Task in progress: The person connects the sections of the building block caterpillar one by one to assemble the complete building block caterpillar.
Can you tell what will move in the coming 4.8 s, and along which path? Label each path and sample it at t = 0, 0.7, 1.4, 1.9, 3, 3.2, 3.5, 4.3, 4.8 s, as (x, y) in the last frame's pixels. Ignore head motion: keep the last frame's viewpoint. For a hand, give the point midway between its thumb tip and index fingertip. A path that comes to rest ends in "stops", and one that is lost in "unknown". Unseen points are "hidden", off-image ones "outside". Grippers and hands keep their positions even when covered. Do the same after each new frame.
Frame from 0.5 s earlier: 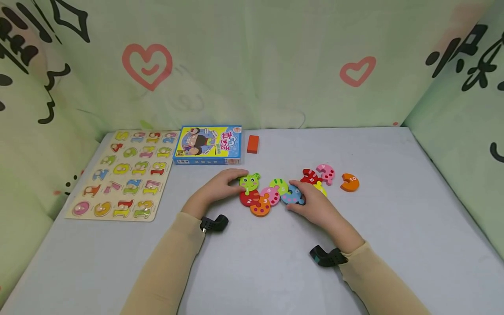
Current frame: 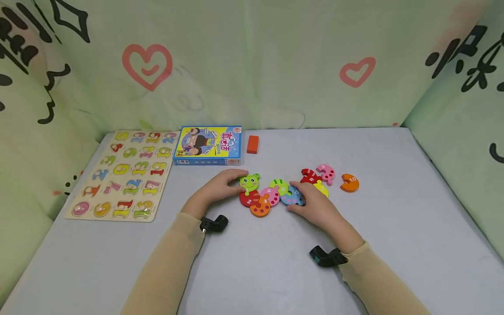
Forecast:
yellow caterpillar segment: (320, 188) (320, 188) (320, 188) (319, 193) (319, 197) (319, 199) (312, 200) (304, 204) (303, 205)
right hand: (294, 194) (298, 192) (335, 180) (324, 190) (320, 197) (319, 199) (313, 200) (304, 204) (303, 205)

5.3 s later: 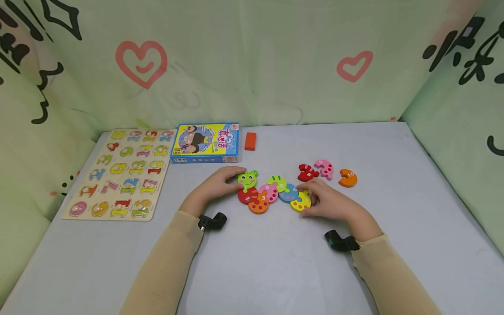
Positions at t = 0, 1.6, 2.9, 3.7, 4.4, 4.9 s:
red caterpillar segment: (307, 172) (307, 174) (310, 180) (309, 189) stops
right hand: (303, 200) (311, 174) (312, 181) (312, 190) (335, 176) (331, 159)

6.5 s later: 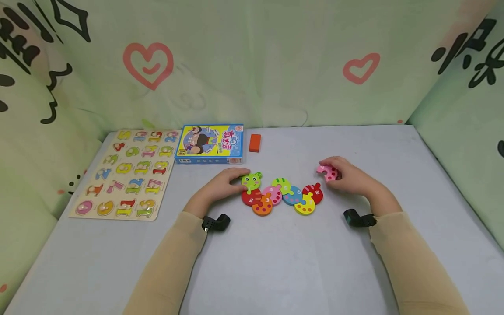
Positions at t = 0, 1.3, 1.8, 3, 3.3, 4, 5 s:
pink caterpillar segment: (328, 172) (321, 182) stops
orange caterpillar tail piece: (354, 181) (354, 181) (354, 181) (354, 181) (357, 181) (350, 185) (335, 193)
right hand: (328, 174) (325, 183) (326, 180) (353, 175) (354, 179) (346, 184) (332, 191)

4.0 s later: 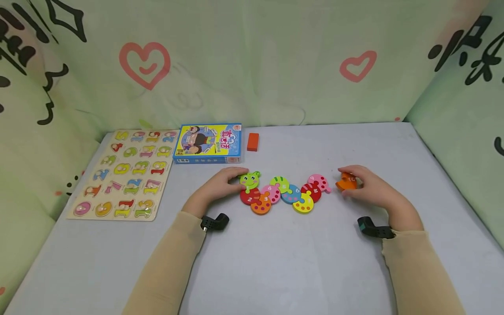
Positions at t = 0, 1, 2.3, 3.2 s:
orange caterpillar tail piece: (347, 182) (332, 190) (333, 189) hidden
right hand: (345, 181) (330, 189) (333, 186) unknown

